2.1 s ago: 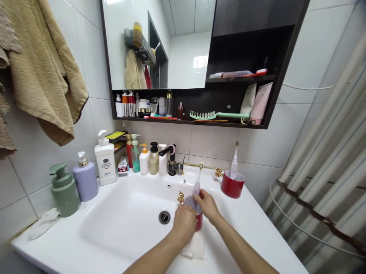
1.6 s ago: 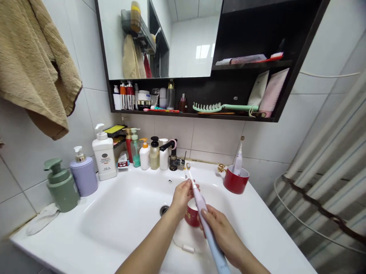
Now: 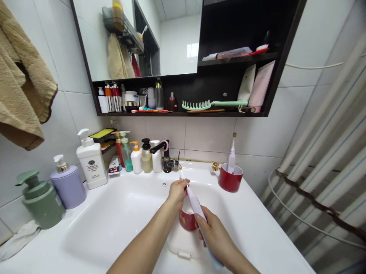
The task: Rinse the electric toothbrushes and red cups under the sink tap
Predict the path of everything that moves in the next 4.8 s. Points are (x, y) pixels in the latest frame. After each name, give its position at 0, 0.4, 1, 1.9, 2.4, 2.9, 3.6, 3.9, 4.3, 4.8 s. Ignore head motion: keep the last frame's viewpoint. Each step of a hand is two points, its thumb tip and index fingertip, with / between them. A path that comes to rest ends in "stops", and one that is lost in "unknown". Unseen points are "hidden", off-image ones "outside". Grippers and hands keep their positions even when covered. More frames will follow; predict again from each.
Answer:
pink and blue electric toothbrush: (201, 221) (199, 215) (200, 214) (190, 226) (192, 228) (192, 228) (192, 228) (192, 228) (190, 226) (190, 230)
white toothbrush head: (181, 174) (191, 171) (188, 174) stops
left hand: (189, 178)/(189, 181) (193, 173)/(191, 173) (182, 178)/(182, 176) (178, 186)/(175, 188) (183, 190)/(181, 194) (183, 187)/(183, 193) (184, 185)/(186, 192) (185, 187)/(188, 193) (183, 186)/(183, 190) (183, 185)/(185, 191)
right hand: (198, 213)/(192, 210) (196, 214)/(191, 207) (197, 213)/(192, 205) (188, 225)/(184, 218) (188, 225)/(184, 216) (187, 224)/(183, 215) (188, 222)/(184, 211) (188, 220)/(183, 207) (186, 222)/(183, 209) (186, 220)/(179, 213)

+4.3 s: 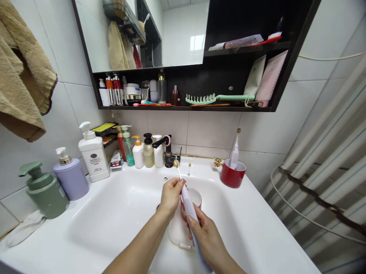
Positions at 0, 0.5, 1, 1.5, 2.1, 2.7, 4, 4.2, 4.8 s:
red cup with gold handle: (196, 200) (196, 200) (196, 200) (196, 200) (196, 200) (196, 200) (194, 209) (197, 208) (209, 170)
pink and blue electric toothbrush: (193, 219) (192, 222) (193, 223) (193, 223) (195, 223) (195, 222) (195, 186) (195, 187) (208, 153)
toothbrush head with yellow bristles: (178, 170) (179, 169) (179, 170) (180, 169) (181, 169) (181, 168) (199, 158) (197, 160) (210, 134)
left hand: (185, 180)/(185, 184) (185, 179)/(188, 185) (186, 180)/(189, 184) (186, 179)/(189, 184) (187, 182)/(191, 185) (187, 182)/(191, 185) (188, 214)/(193, 214) (191, 208)/(197, 207) (209, 166)/(213, 168)
right hand: (189, 215)/(185, 202) (189, 213)/(182, 206) (190, 213)/(185, 203) (190, 212)/(182, 209) (193, 211)/(186, 205) (193, 211)/(186, 202) (193, 184)/(192, 187) (194, 185)/(194, 188) (211, 156)/(211, 154)

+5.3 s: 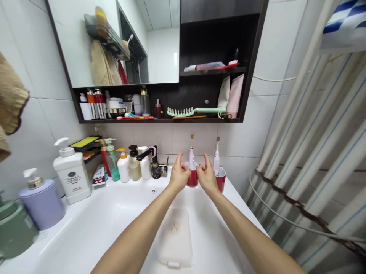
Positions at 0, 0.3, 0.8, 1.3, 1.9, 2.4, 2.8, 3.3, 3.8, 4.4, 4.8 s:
red cup with gold handle: (220, 179) (220, 179) (220, 179) (222, 192) (195, 213) (183, 220) (181, 220) (177, 214) stops
Hello Kitty electric toothbrush: (216, 162) (216, 162) (216, 162) (232, 176) (204, 191) (169, 216) (168, 247) (183, 258) (184, 257) (181, 252) (182, 253)
white toothbrush head: (218, 143) (218, 143) (218, 143) (227, 151) (196, 166) (155, 157) (170, 180) (191, 188) (195, 189) stops
left hand: (189, 170)/(183, 153) (201, 172)/(181, 145) (176, 164)/(187, 189) (209, 188)/(205, 188) (210, 202)/(203, 196) (167, 191)/(166, 189) (174, 213)/(176, 212) (185, 223)/(196, 234) (189, 226)/(193, 232) (188, 224)/(192, 229) (185, 222)/(192, 232)
right hand: (199, 166)/(205, 153) (199, 167)/(212, 145) (206, 163)/(204, 176) (218, 195)/(219, 193) (190, 221)/(191, 216) (183, 226)/(183, 228) (182, 223)/(179, 209) (191, 200)/(185, 199) (192, 201)/(187, 202) (190, 199)/(188, 201) (190, 199)/(188, 201)

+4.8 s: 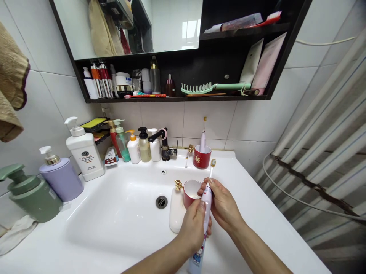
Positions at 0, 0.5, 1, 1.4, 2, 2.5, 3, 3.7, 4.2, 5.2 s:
Hello Kitty electric toothbrush: (203, 227) (204, 229) (197, 228) (177, 204) (179, 202) (197, 219) (206, 225) (204, 223) (202, 222) (199, 171)
white toothbrush head: (186, 161) (186, 161) (186, 161) (186, 161) (185, 159) (217, 169) (221, 176) (217, 173) (215, 171) (213, 139)
white toothbrush head: (212, 169) (211, 169) (212, 167) (182, 160) stops
left hand: (204, 200)/(211, 210) (200, 197)/(209, 210) (202, 197)/(209, 212) (172, 175)/(181, 185) (175, 176)/(184, 187) (196, 193)/(205, 208) (207, 202)/(212, 216) (202, 198)/(211, 213) (204, 201)/(208, 213) (194, 203)/(197, 193)
right hand: (209, 179)/(206, 181) (209, 179)/(207, 182) (210, 173)/(208, 175) (184, 161)/(183, 161) (182, 159)/(184, 158) (213, 174)/(212, 177) (217, 177)/(220, 185) (213, 179)/(208, 185) (208, 180)/(205, 188) (204, 159)/(199, 157)

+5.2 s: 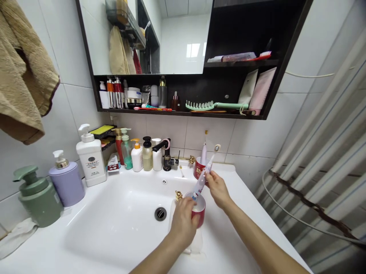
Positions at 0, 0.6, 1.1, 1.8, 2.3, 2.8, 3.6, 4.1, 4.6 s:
red cup with gold handle: (200, 168) (200, 168) (200, 168) (208, 178) (195, 213) (196, 206) stops
red cup with gold handle: (197, 210) (214, 209) (236, 184) (229, 179) (232, 179) stops
pink and blue electric toothbrush: (204, 155) (204, 155) (204, 155) (205, 161) (191, 191) (193, 186) (196, 224) (193, 221) (198, 226)
Hello Kitty electric toothbrush: (201, 183) (213, 188) (235, 167) (233, 158) (232, 161) stops
white toothbrush head: (214, 153) (216, 159) (239, 143) (234, 141) stops
toothbrush head with yellow bristles: (206, 137) (206, 137) (206, 137) (209, 141) (192, 166) (205, 154) (175, 175) (172, 174) (176, 177)
left hand: (195, 216)/(198, 205) (214, 213)/(217, 211) (240, 182)/(241, 180) (207, 180)/(207, 179) (193, 216)/(195, 214) (185, 191)/(188, 188) (182, 183)/(183, 186) (179, 183)/(180, 185) (182, 184)/(183, 185)
right hand: (206, 172)/(201, 169) (216, 179)/(210, 179) (238, 156)/(233, 156) (232, 165)/(229, 160) (196, 196)/(195, 188) (195, 181)/(193, 184) (192, 215)/(185, 217) (189, 215)/(185, 217) (194, 214)/(191, 220)

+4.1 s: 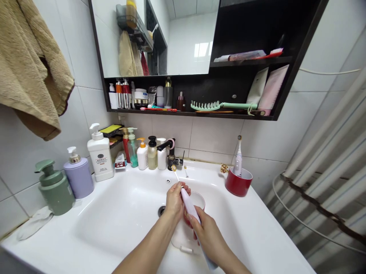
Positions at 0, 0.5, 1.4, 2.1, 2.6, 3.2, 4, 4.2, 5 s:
pink and blue electric toothbrush: (196, 221) (201, 226) (209, 206) (210, 210) (197, 220) (200, 221) stops
toothbrush head with yellow bristles: (176, 174) (179, 176) (193, 166) (194, 172) stops
white toothbrush head: (186, 171) (186, 171) hidden (184, 169) (176, 179) (181, 175) (187, 174) stops
left hand: (182, 183)/(183, 185) (185, 183)/(186, 185) (193, 163)/(192, 163) (187, 174)/(187, 173) (183, 181)/(180, 185) (190, 180)/(189, 186) (194, 181)/(195, 189) stops
right hand: (191, 214)/(187, 216) (196, 213)/(193, 220) (208, 204)/(201, 204) (208, 206)/(201, 204) (197, 219)/(190, 217) (196, 217)/(191, 209) (196, 215)/(190, 215) (196, 214)/(190, 209) (196, 214)/(190, 210)

